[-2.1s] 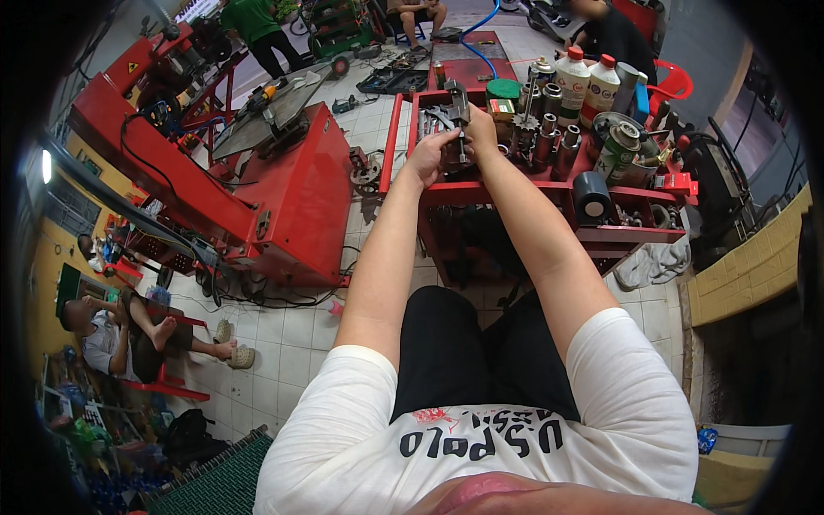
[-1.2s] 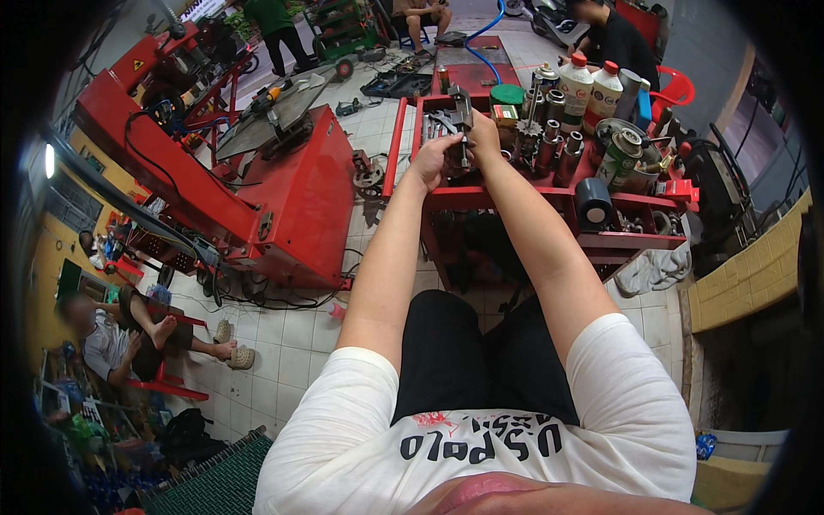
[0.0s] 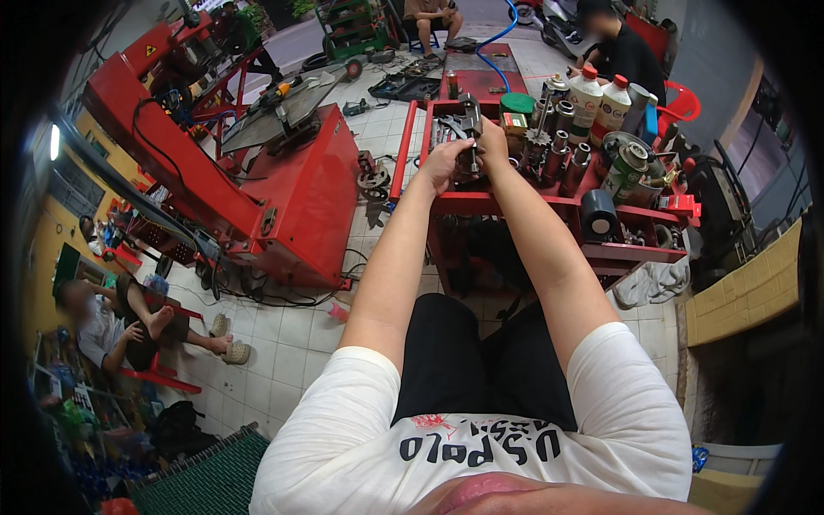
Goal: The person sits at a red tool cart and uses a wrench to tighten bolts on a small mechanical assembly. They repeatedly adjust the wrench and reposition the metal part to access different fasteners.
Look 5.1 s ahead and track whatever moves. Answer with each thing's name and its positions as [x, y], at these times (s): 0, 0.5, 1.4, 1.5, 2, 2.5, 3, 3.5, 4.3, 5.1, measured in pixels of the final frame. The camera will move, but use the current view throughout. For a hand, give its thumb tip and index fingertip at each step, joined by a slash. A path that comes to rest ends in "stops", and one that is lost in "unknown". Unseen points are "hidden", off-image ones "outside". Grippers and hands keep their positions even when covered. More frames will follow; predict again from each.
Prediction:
metal clamp-like tool assembly: [474, 126] [476, 118] [487, 130] [480, 131] [479, 125] [483, 119] [475, 121] [474, 125] [466, 128] [456, 126]
left hand: [469, 139]/[480, 150] [479, 138]/[489, 147] [494, 143]/[484, 159] [490, 144]/[479, 160] [481, 140]/[472, 152] [480, 139]/[480, 154] [467, 134]/[476, 145] [473, 138]/[478, 148] [471, 140]/[477, 151] [459, 136]/[463, 149]
right hand: [468, 126]/[467, 121] [479, 128]/[478, 118] [490, 132]/[485, 130] [486, 134]/[482, 130] [476, 134]/[476, 126] [480, 132]/[482, 128] [476, 136]/[475, 126] [476, 134]/[474, 126] [472, 137]/[469, 119] [461, 137]/[464, 113]

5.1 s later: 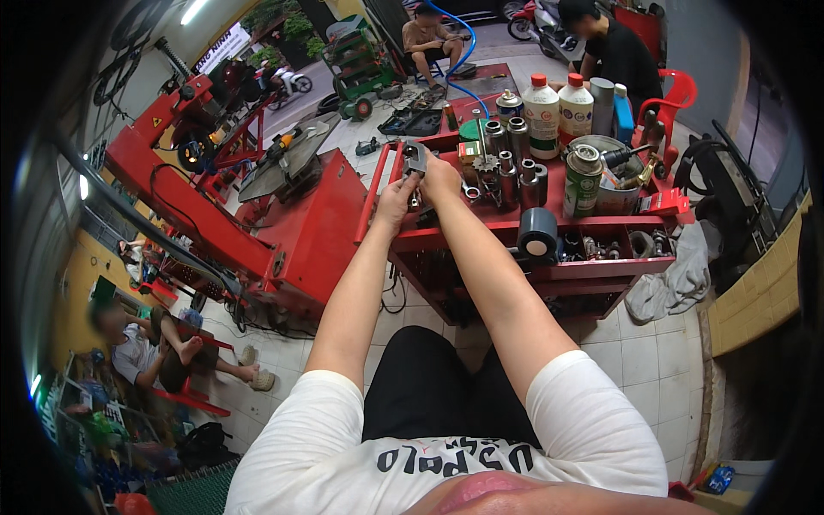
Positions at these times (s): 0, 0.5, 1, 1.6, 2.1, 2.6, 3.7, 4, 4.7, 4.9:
metal clamp-like tool assembly: [415, 165] [422, 164] [427, 163] [425, 165] [433, 164] [426, 164] stops
right hand: [424, 174]/[424, 150] [430, 179]/[426, 154] [433, 171]/[430, 149] [439, 178]/[432, 154] [435, 173]/[434, 153] [441, 168]/[435, 148] stops

